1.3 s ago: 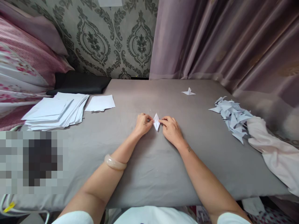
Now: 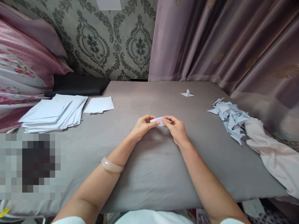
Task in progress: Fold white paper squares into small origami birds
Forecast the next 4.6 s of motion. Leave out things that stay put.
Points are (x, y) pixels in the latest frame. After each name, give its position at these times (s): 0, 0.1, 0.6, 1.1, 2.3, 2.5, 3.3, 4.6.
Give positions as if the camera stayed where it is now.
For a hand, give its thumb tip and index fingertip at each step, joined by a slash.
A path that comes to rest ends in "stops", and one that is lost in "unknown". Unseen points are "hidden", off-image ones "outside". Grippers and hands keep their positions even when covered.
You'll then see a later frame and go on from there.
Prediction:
left hand: (161, 122)/(158, 121) (161, 122)/(158, 120) (153, 122)/(157, 123) (152, 130)/(156, 127) (154, 125)/(154, 126) (154, 126)/(153, 126) (151, 129)/(158, 129) (158, 124)/(157, 125)
right hand: (162, 119)/(162, 119) (163, 118)/(163, 119) (162, 122)/(158, 122) (163, 131)/(158, 128) (161, 125)/(161, 128) (161, 125)/(161, 128) (162, 127)/(156, 128) (166, 123)/(163, 119)

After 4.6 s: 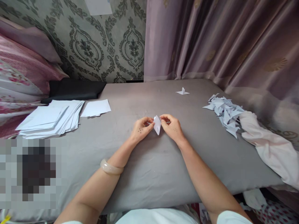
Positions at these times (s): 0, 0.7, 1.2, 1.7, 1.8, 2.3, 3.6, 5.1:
partly folded white paper bird: (157, 124) (157, 116) (158, 121) (156, 121) (156, 121) (156, 121) (155, 123) (153, 126)
left hand: (154, 123)/(153, 124) (155, 122)/(152, 115) (155, 121)/(155, 118) (156, 122)/(155, 121) (156, 122)/(155, 121) (156, 123)/(155, 122) (156, 122)/(154, 121) (158, 123)/(158, 123)
right hand: (162, 121)/(159, 118) (159, 119)/(159, 119) (162, 121)/(158, 121) (157, 121)/(157, 122) (157, 121)/(158, 122) (158, 123)/(157, 122) (156, 123)/(155, 122) (161, 120)/(160, 120)

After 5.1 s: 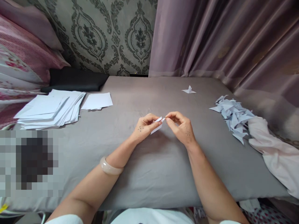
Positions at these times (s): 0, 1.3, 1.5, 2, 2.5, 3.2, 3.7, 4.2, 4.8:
right hand: (167, 120)/(166, 119) (164, 122)/(164, 123) (163, 121)/(163, 121) (164, 120)/(164, 119) (161, 121)/(161, 119) (161, 121)/(160, 121) (162, 120)/(162, 120) stops

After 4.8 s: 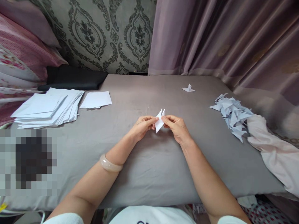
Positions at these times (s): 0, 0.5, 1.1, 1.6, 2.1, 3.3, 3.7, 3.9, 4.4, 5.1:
left hand: (160, 118)/(158, 124) (158, 117)/(154, 124) (154, 122)/(151, 126) (150, 128)/(155, 125) (153, 123)/(153, 125) (152, 120)/(152, 123) (152, 121)/(152, 123) (152, 121)/(151, 123) (152, 121)/(155, 123) (147, 125)/(153, 127)
right hand: (161, 116)/(160, 120) (159, 120)/(161, 118) (158, 123)/(157, 123) (161, 128)/(156, 125) (160, 124)/(157, 126) (159, 122)/(159, 125) (159, 121)/(160, 124) (159, 121)/(160, 123) (161, 123)/(157, 122) (164, 127)/(157, 127)

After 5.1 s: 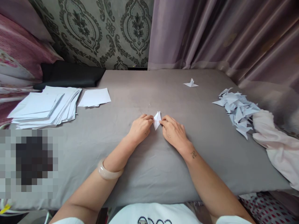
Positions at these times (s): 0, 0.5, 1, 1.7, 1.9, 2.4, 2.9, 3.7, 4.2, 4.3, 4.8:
left hand: (148, 124)/(154, 124) (151, 122)/(158, 120) (151, 123)/(157, 121) (164, 126)/(159, 122) (163, 126)/(159, 123) (159, 123)/(158, 121) (154, 118)/(152, 119) (154, 110)/(155, 113) (151, 122)/(159, 122) (151, 123)/(159, 123) (153, 125)/(159, 122)
right hand: (165, 125)/(159, 125) (166, 123)/(160, 121) (162, 121)/(157, 114) (167, 122)/(162, 118) (169, 121)/(163, 117) (167, 122)/(163, 118) (168, 120)/(164, 117) (164, 113)/(165, 111) (162, 120)/(162, 120) (163, 121)/(162, 121) (166, 127)/(162, 125)

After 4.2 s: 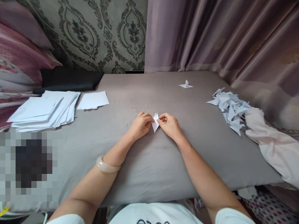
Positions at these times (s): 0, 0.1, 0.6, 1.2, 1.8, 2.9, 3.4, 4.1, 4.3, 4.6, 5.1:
left hand: (147, 122)/(155, 122) (147, 123)/(155, 123) (149, 125)/(155, 122) (151, 122)/(154, 123) (152, 120)/(152, 122) (153, 121)/(152, 123) (152, 122)/(157, 124) (148, 130)/(157, 126) (144, 130)/(150, 126) (142, 131)/(148, 128) (141, 131)/(148, 130)
right hand: (158, 120)/(158, 120) (159, 120)/(158, 121) (161, 127)/(158, 125) (161, 124)/(159, 126) (160, 121)/(160, 124) (159, 121)/(161, 125) (161, 122)/(162, 122) (157, 131)/(153, 126) (155, 133)/(152, 126) (152, 132)/(151, 126) (149, 132)/(151, 129)

